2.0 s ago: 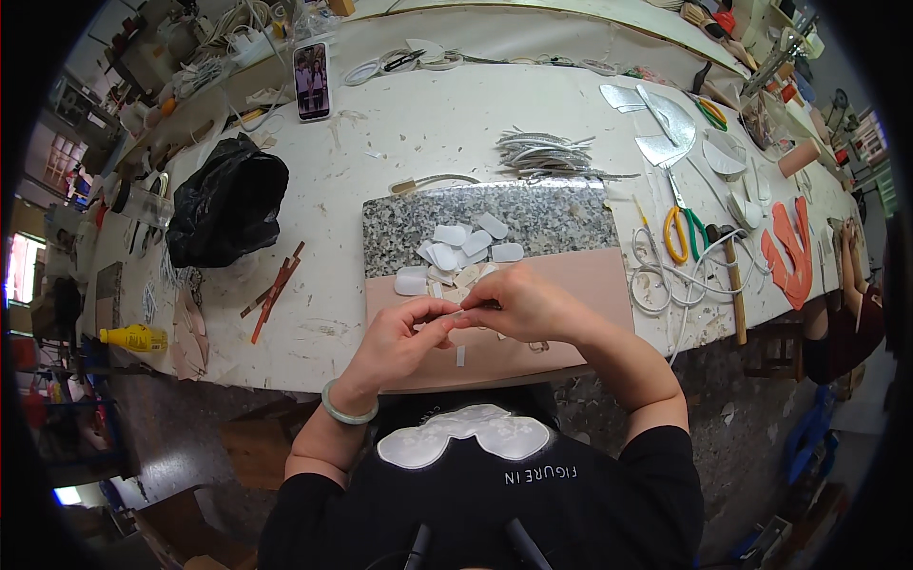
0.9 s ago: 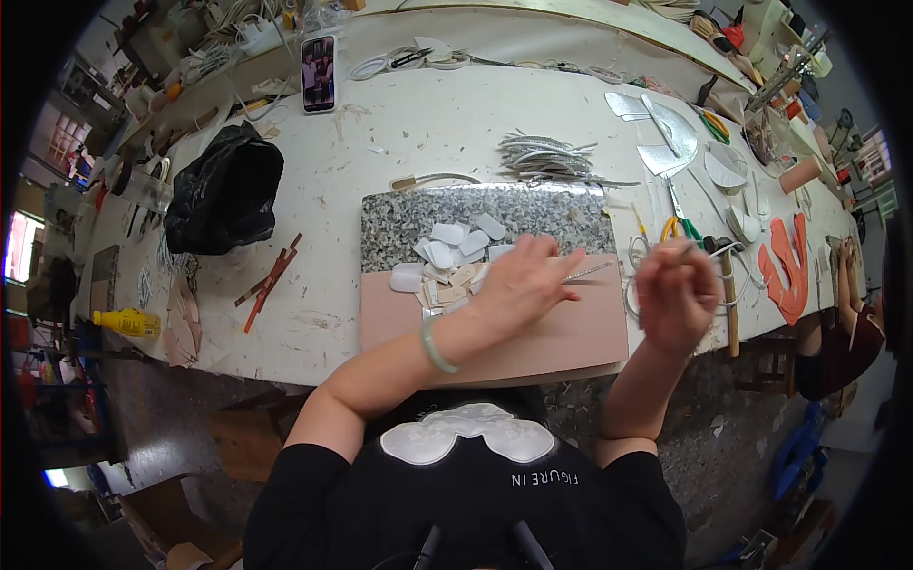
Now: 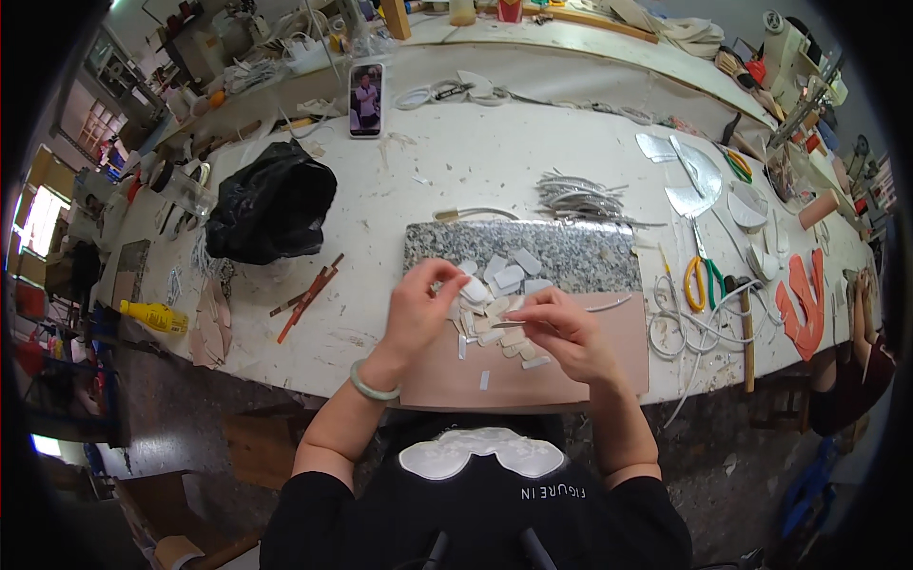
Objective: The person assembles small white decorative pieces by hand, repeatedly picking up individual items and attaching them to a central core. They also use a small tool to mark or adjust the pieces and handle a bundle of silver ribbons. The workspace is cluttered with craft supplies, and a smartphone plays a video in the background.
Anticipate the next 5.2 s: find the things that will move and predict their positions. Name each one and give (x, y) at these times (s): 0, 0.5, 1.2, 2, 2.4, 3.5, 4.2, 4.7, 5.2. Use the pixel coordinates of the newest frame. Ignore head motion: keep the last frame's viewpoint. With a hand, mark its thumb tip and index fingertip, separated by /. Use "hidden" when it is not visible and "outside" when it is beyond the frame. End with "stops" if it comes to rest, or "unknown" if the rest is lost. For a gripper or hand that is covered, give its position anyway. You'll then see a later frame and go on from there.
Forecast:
short silver cord strip: (514, 323) (477, 322) (478, 319) (473, 315) (454, 267) (489, 210) stops
short silver cord strip: (606, 306) (606, 306) (606, 306) (606, 306) (606, 306) (583, 313) (518, 326) (510, 317) (574, 279)
white rounded patch: (474, 289) (455, 306) (457, 304) (453, 302) (421, 274) (449, 217) stops
small beige tab: (501, 325) (457, 313) (458, 309) (455, 305) (425, 277) hidden hidden hidden hidden
small beige tab: hidden hidden hidden hidden hidden hidden (495, 328) (487, 314) (460, 293)
left hand: (462, 281)/(456, 274) (442, 314)/(447, 280) (440, 317)/(446, 275) (452, 309)/(448, 279) (413, 284)/(413, 260) (484, 333)/(479, 316) (500, 344)/(498, 327) (490, 317)/(494, 311) (461, 292)/(463, 292)
right hand: (525, 331)/(511, 314) (479, 334)/(481, 327) (481, 330)/(486, 328) (474, 326)/(481, 327) (453, 284)/(460, 275) (572, 318)/(582, 308) (517, 336)/(515, 324) (511, 324)/(502, 308) (558, 284)/(558, 288)

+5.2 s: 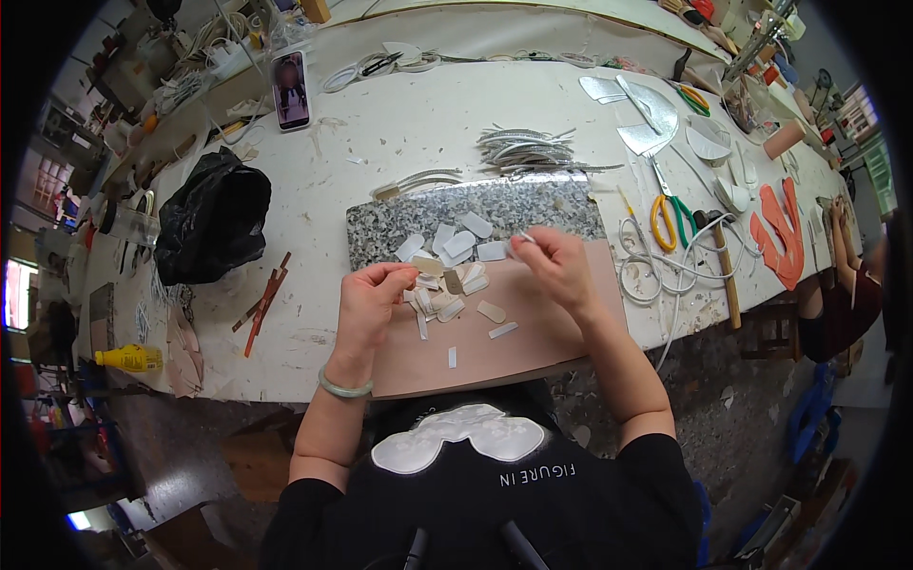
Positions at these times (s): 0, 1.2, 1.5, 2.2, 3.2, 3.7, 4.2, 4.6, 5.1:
short silver cord strip: (526, 237) (472, 316) (462, 318) hidden (485, 291) (481, 274) (451, 319) stops
small beige tab: (411, 271) (440, 318) (444, 311) (436, 319) (438, 311) (431, 321) (441, 322) stops
white backing paper strip: hidden hidden hidden (444, 328) (438, 357) stops
left hand: (411, 270)/(415, 269) (426, 310)/(436, 313) (424, 305)/(436, 308) (432, 322)/(437, 318) (416, 322)/(428, 306) (427, 326)/(433, 310) (431, 331)/(436, 317) stops
right hand: (513, 244)/(515, 248) (476, 320)/(459, 314) (468, 321)/(449, 306) (454, 319)/(446, 310) (460, 309)/(452, 302) (479, 319)/(473, 273) (469, 323)/(462, 320) (463, 327)/(458, 324) (461, 332)/(454, 325)

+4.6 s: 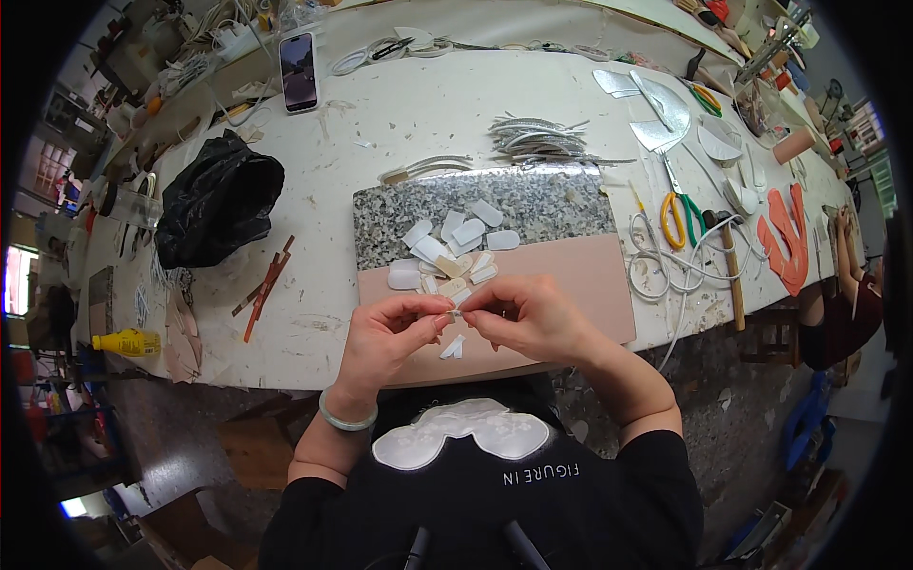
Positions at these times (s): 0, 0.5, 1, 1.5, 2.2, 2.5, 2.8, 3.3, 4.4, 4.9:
short silver cord strip: (461, 312) (459, 315) (482, 333) (474, 318) (460, 319) (460, 321) (460, 319) (459, 324) (448, 190) (414, 164)
small beige tab: (451, 315) (451, 316) (449, 332) (448, 321) (435, 321) (437, 324) (438, 324) (436, 330) (428, 189) (393, 175)
white rounded patch: (404, 274) (404, 274) (404, 274) (405, 269) (432, 314) (436, 323) (436, 322) (435, 328) (423, 188) (389, 175)
left hand: (439, 319)/(446, 304) (437, 319)/(443, 307) (417, 317)/(413, 285) (396, 297)/(397, 280) (417, 318)/(429, 292) (417, 326)/(435, 303) (415, 327)/(435, 304) (411, 336)/(432, 304) (376, 302)/(360, 262) (385, 285)/(382, 266)
right hand: (472, 318)/(467, 314) (470, 322)/(462, 315) (470, 342)/(475, 333) (474, 327)/(466, 321) (462, 326)/(463, 322) (464, 326)/(465, 321) (464, 326)/(467, 321) (460, 331)/(467, 323) (438, 198)/(447, 195) (411, 174)/(408, 158)

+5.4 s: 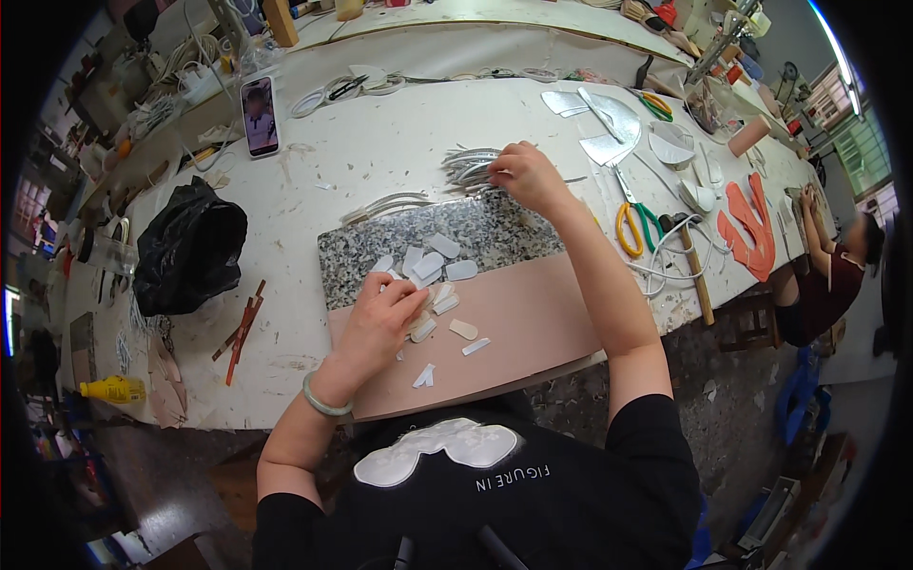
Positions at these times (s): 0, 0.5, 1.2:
small beige tab: hidden (401, 307) (403, 340)
small bunch of silver cord strips: (492, 174) (473, 173) (504, 210)
left hand: (417, 314)/(427, 292) (391, 322)/(395, 307) (405, 351)/(406, 318)
right hand: (492, 177)/(492, 170) (476, 175)/(475, 174) (520, 249)/(514, 239)

